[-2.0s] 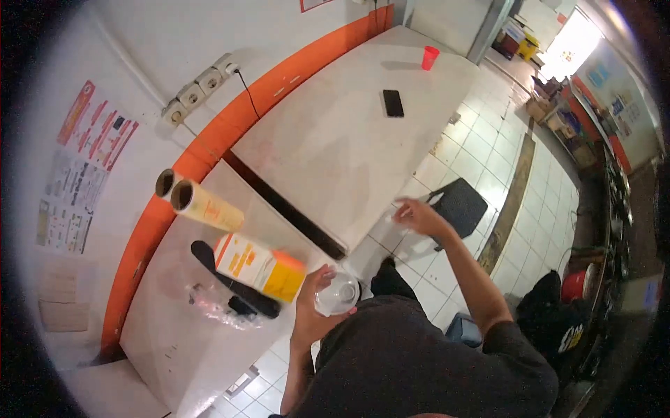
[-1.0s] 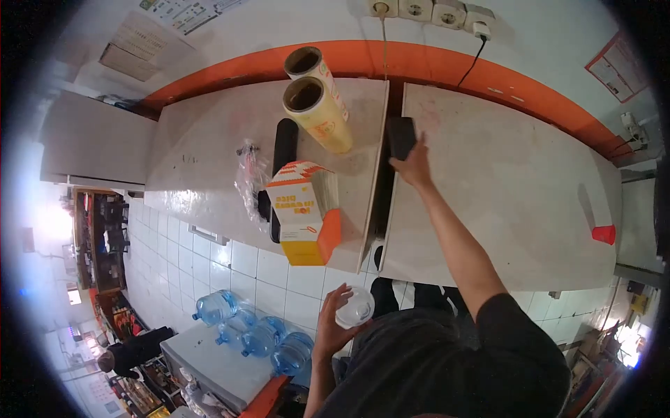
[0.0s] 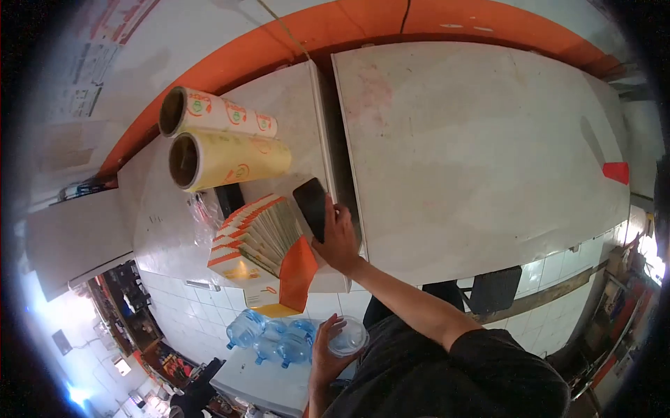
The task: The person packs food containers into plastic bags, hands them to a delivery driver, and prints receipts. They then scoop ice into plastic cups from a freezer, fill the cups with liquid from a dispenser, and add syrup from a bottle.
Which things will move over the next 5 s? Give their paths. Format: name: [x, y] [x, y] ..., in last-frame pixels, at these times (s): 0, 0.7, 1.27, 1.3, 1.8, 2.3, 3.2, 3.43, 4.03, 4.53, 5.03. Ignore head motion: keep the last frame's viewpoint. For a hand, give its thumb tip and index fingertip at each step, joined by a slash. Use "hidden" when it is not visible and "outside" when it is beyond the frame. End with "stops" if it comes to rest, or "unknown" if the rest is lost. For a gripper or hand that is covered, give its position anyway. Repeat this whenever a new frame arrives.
black smartphone: [313, 207] [292, 232] stops
red plastic cup: [616, 171] [616, 171] [617, 171] [617, 169] [468, 106] [268, 115] [260, 124] stops
clear plastic cup: [347, 335] [362, 340] [419, 333] [417, 332] [368, 338] [347, 358] [377, 315] [374, 313] [334, 395] [338, 374] [351, 363]
clear plastic cup: [348, 336] [372, 345] [437, 336] [434, 335] [368, 348] [334, 367] [378, 324] [374, 324] [328, 416] [335, 391] [343, 382]
white chest freezer lid: [482, 162] [482, 162] [482, 162] [482, 162] [482, 162] [482, 162] [482, 154] [481, 156] [483, 188] [557, 20] [532, 4]
left hand: [362, 346]/[334, 313] [382, 352]/[356, 313] [434, 340]/[436, 309] [433, 340]/[431, 308] [388, 351]/[356, 321] [355, 372]/[320, 345] [384, 331]/[368, 301] [377, 328]/[366, 297] outside/[322, 384] [354, 400]/[313, 363] [368, 388]/[319, 357]
right hand: [315, 231]/[334, 190] [602, 171]/[621, 179] [619, 169]/[638, 176] [619, 169]/[639, 175] [461, 125]/[496, 76] [253, 140]/[245, 87] [518, 270]/[493, 267] [516, 273]/[494, 264] [574, 306]/[570, 296] unknown

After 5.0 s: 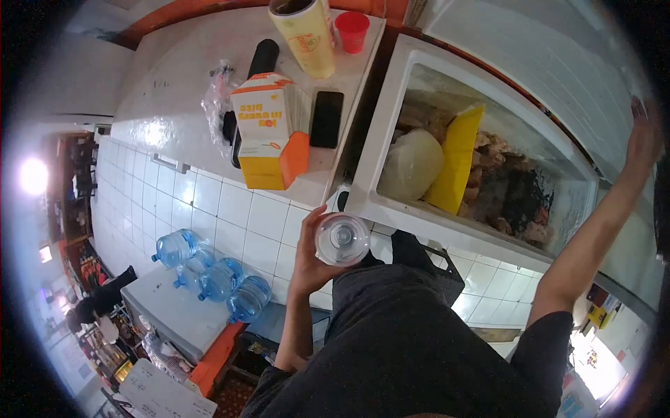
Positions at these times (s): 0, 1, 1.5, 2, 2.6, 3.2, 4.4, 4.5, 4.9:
clear plastic cup: [341, 239] [387, 121] stops
clear plastic cup: [342, 240] [367, 179] [365, 172] [375, 164] stops
white chest freezer lid: [560, 73] [526, 55] stops
clear plastic bag of ice: [411, 164] [411, 164] [411, 164] [412, 158] [408, 168] [402, 170] [424, 177] [423, 176] [423, 170]
left hand: [360, 261]/[327, 205] [382, 190]/[360, 162] [380, 184]/[356, 157] [422, 210]/[421, 199] [410, 160]/[409, 144] [416, 166]/[410, 143] [436, 159]/[438, 129] stops

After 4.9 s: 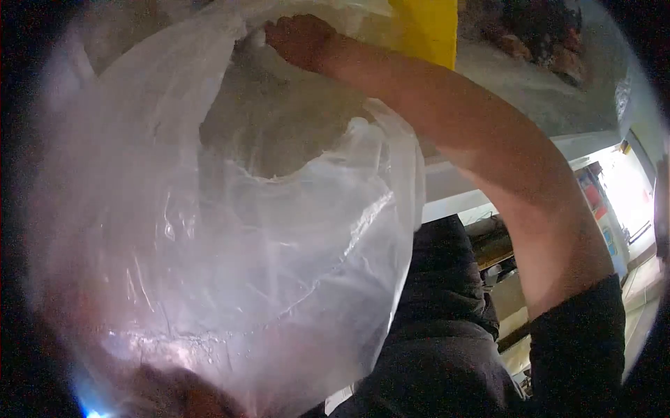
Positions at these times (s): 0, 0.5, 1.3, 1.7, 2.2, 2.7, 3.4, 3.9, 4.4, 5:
clear plastic cup: [45, 262] [45, 262] [45, 262] [45, 262] [45, 262] [45, 262] [45, 262] hidden [31, 204] [31, 204]
clear plastic bag of ice: [230, 193] [217, 197] [279, 170] [266, 179] [279, 218] [306, 197] [156, 382] [156, 382] [156, 382] [259, 91]
metal ice scoop: [254, 40] [289, 53] [297, 53] [275, 60] [311, 62] [333, 40] [396, 49] hidden hidden [275, 8]
right hand: [279, 38]/[280, 31] [312, 45]/[311, 41] [318, 56]/[328, 51] [303, 51]/[301, 47] [335, 54]/[337, 51] [343, 45]/[339, 40] [559, 11]/outside unknown

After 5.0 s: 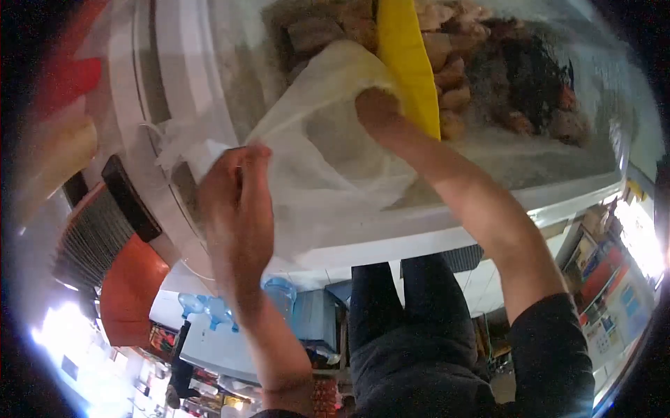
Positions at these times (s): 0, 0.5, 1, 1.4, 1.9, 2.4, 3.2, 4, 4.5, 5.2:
clear plastic cup: [201, 256] [201, 256] [201, 256] [201, 256] [201, 256] [201, 256] [201, 256] [201, 256] [201, 256] [249, 303]
clear plastic bag of ice: [325, 141] [291, 165] [295, 179] [298, 186] [308, 187] [291, 201] [288, 194] [327, 172] [321, 179] [321, 179]
metal ice scoop: [332, 108] [343, 124] [322, 140] [308, 92] hidden hidden [333, 153] [346, 156] [377, 143] [228, 309]
left hand: [266, 158]/[265, 150] [225, 210]/[207, 132] [240, 193]/[231, 122] [230, 221]/[211, 139] [219, 220]/[217, 148] [209, 224]/[212, 172] [232, 218]/[244, 151] [292, 208]/[275, 150] [262, 287]/[169, 271] [263, 291]/[178, 288]
right hand: [370, 113]/[372, 112] [361, 123]/[362, 117] [338, 134]/[338, 131] [334, 104]/[330, 102] [326, 122]/[327, 120] [316, 127]/[320, 120] [340, 149]/[347, 151] [378, 144]/[369, 139] [396, 100]/[437, 103] [253, 332]/[245, 304]

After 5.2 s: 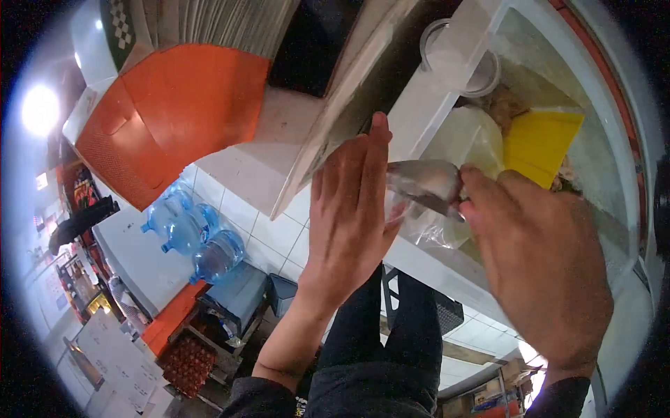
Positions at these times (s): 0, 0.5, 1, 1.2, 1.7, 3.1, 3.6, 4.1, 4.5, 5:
clear plastic bag of ice: [461, 157] [461, 157] [468, 193] [459, 171] [433, 171] [464, 225] [474, 226] [458, 227] [459, 214] [456, 209]
metal ice scoop: [421, 184] [492, 214] [461, 215] [458, 169] [472, 180] [441, 198] [439, 189] [434, 184] [430, 181] [438, 199]
left hand: [390, 206]/[375, 109] [472, 278]/[480, 239] [468, 226]/[474, 203] [484, 251]/[494, 225] [430, 213]/[430, 193] [445, 234]/[458, 222] [453, 238]/[468, 225] [441, 243]/[455, 223] [445, 243]/[457, 226] [451, 249]/[462, 237]
right hand: [491, 216]/[486, 188] [509, 234]/[510, 232] [474, 228]/[473, 228] [473, 189]/[469, 185] [482, 196]/[477, 193] [452, 211]/[451, 206] [450, 204]/[450, 197] [451, 180]/[451, 174] [444, 194]/[439, 189] [452, 208]/[451, 203]

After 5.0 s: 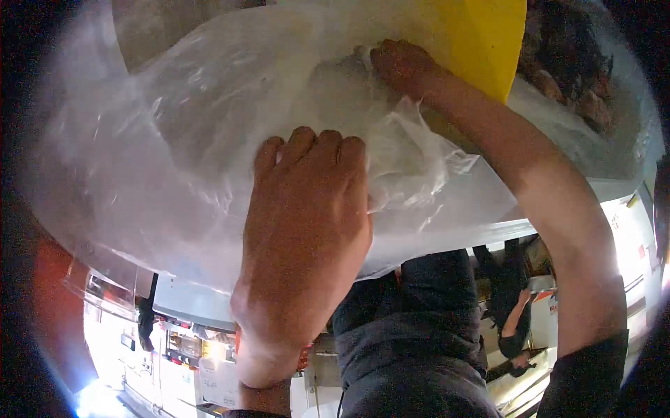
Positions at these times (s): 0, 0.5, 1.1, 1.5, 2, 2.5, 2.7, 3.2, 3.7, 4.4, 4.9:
clear plastic bag of ice: [283, 120] [331, 89] [362, 122] [358, 119] [231, 109] [72, 304] [72, 304] [72, 304] [72, 304] [301, 50] [264, 50]
metal ice scoop: [351, 65] [375, 61] [347, 58] [326, 69] [356, 69] hidden hidden hidden hidden [338, 96] [334, 58]
left hand: [345, 195]/[356, 156] [390, 174]/[393, 146] [342, 186]/[364, 127] [346, 188]/[368, 135] [297, 218]/[298, 154] unknown
right hand: [381, 65]/[379, 56] [407, 50]/[397, 49] [378, 61]/[376, 57] [357, 60]/[356, 59] [422, 62]/[411, 48] unknown

